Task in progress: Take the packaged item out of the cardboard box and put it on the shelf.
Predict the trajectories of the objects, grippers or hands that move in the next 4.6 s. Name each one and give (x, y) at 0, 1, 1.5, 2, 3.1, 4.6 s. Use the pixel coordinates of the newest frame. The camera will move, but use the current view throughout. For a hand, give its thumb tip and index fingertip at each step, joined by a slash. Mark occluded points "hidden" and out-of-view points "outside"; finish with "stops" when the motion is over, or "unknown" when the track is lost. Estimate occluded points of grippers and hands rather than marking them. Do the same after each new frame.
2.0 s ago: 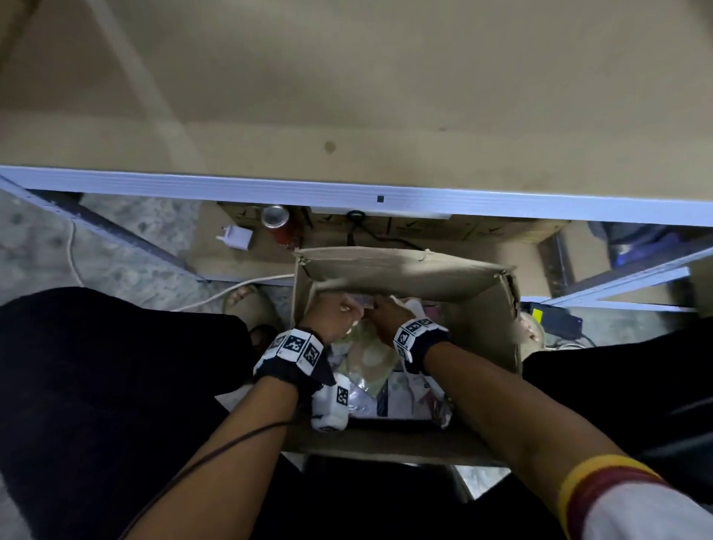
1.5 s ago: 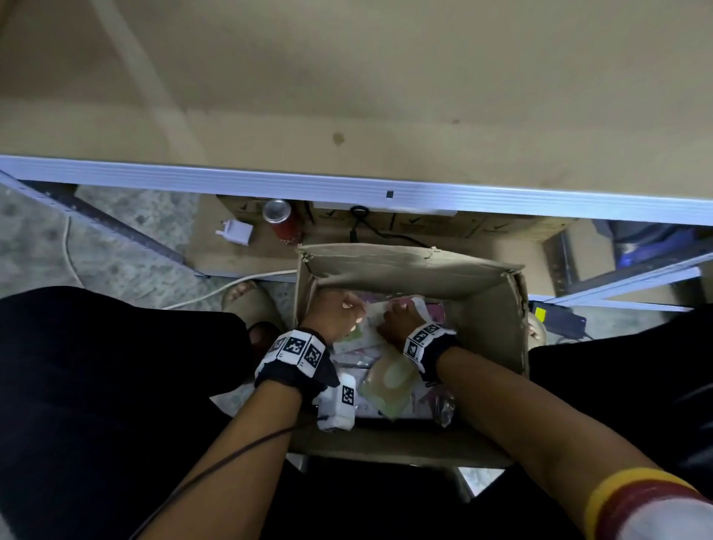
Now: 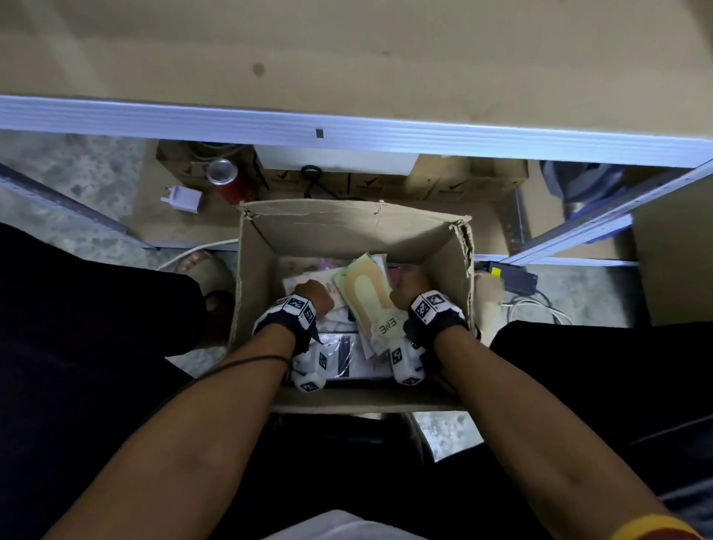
yellow-green sock packet bunch: (370, 298) (353, 251) (357, 250) (358, 257) (480, 192) outside
pink and white packet bunch: hidden (347, 301) (347, 301) (354, 316) (357, 239) outside
left hand: (328, 300)/(326, 305) (313, 278)/(312, 282) (317, 278)/(314, 282) (335, 299)/(336, 301) (318, 157)/(338, 175) outside
right hand: (393, 291)/(391, 280) (395, 239)/(385, 234) (398, 242)/(390, 238) (397, 241)/(384, 228) (526, 109)/(502, 102) outside

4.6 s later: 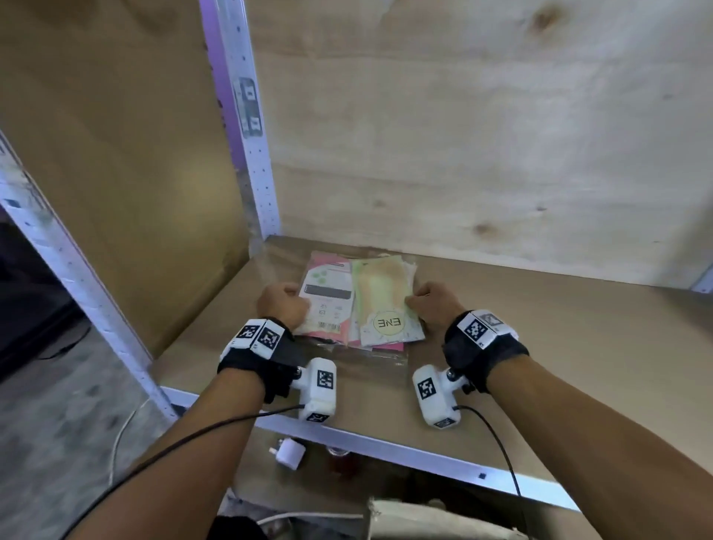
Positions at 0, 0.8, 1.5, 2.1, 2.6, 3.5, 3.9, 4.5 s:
yellow-green sock packet bunch: (384, 298) (358, 289) stops
pink and white packet bunch: (328, 297) (306, 281) (298, 295) stops
left hand: (305, 302)/(304, 292) (291, 279)/(281, 272) outside outside outside outside outside outside
right hand: (412, 303)/(419, 304) (391, 291)/(394, 298) outside outside outside outside outside outside

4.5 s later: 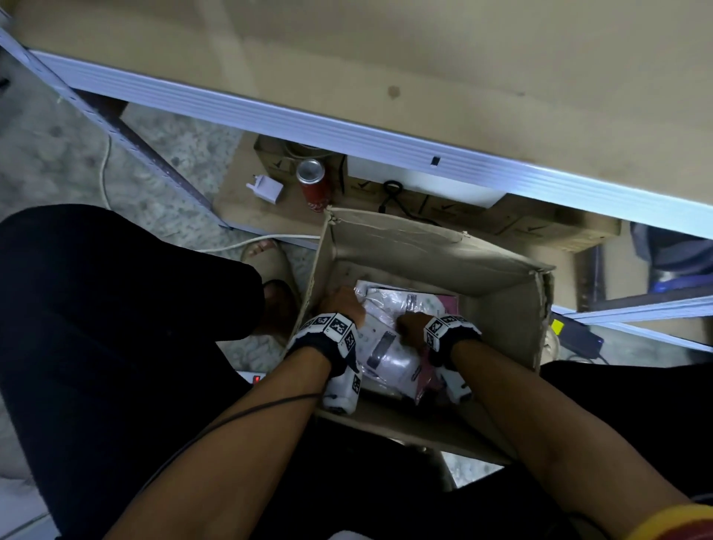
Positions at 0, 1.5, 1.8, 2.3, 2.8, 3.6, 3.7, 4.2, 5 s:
pink and white packet: (387, 351) (452, 298) (450, 301) (448, 299) (439, 308) (500, 256) (517, 248) outside outside
pink packet of black socks: (404, 366) (404, 366) (404, 366) (402, 363) (402, 356) (432, 324) (431, 324) (386, 109) outside
left hand: (355, 306)/(350, 304) (385, 344)/(392, 326) (384, 333)/(391, 316) (376, 345)/(386, 324) (382, 349)/(393, 320) (407, 300)/(414, 284) (409, 297)/(417, 277) (363, 35)/outside outside
right hand: (404, 337)/(403, 330) (487, 309)/(489, 300) (487, 310)/(487, 302) (479, 308)/(481, 302) (472, 313)/(474, 297) (568, 229)/(560, 216) (592, 218)/(582, 208) outside outside

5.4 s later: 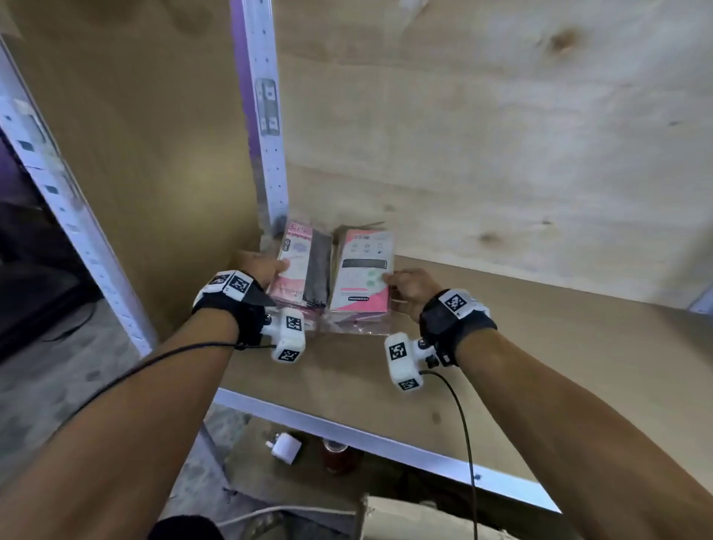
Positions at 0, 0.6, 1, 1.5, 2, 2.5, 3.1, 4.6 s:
pink packet of black socks: (303, 267) (306, 265) (306, 290) stops
left hand: (289, 267)/(283, 268) (304, 271)/(289, 270) (369, 337)/(364, 334) outside outside outside outside outside
right hand: (382, 280)/(382, 282) (384, 283)/(390, 295) (456, 359)/(455, 363) outside outside outside outside outside

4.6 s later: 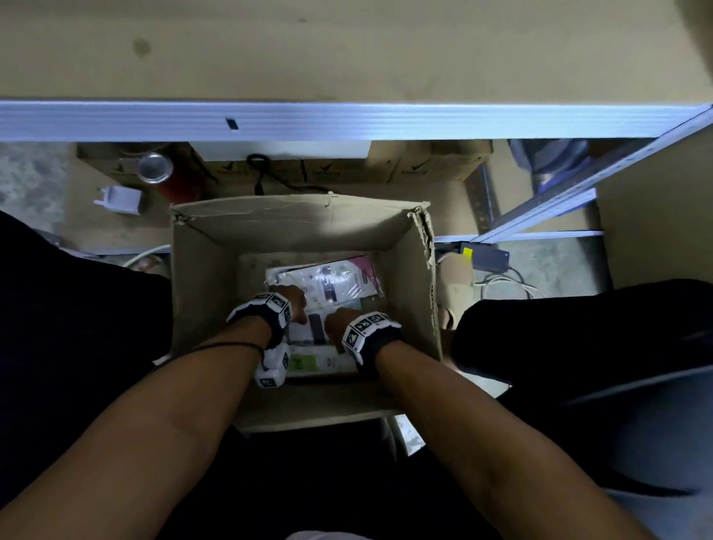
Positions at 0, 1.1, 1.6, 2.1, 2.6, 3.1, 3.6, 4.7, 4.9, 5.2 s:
light blue and white packet: (315, 326) (305, 324) (304, 329) (296, 312) (289, 274) (183, 89) outside outside outside outside
cream packet with green label: (321, 361) (321, 361) (321, 361) (310, 350) (316, 341) (326, 274) outside outside outside outside
left hand: (308, 318)/(301, 302) (305, 295)/(310, 294) (288, 305)/(295, 301) (283, 290)/(290, 281) (267, 246)/(273, 229) outside outside outside outside outside
right hand: (347, 352)/(332, 331) (336, 330)/(336, 325) (346, 346)/(338, 329) (338, 312)/(338, 301) (347, 297)/(339, 281) (382, 160)/(376, 123) outside outside outside outside

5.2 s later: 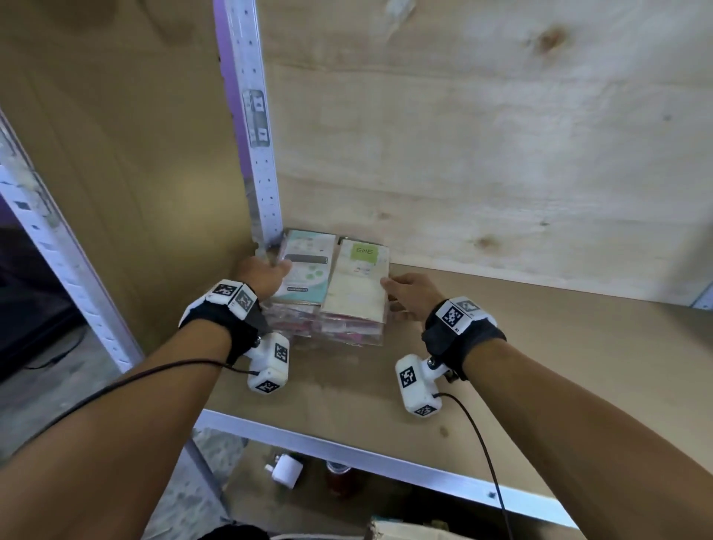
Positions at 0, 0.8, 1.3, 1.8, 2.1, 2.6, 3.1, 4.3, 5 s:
left hand: (290, 259)/(275, 276) (391, 467)/(393, 468) outside outside outside outside outside outside outside
right hand: (382, 279)/(382, 290) (518, 508)/(517, 510) outside outside outside outside outside outside outside

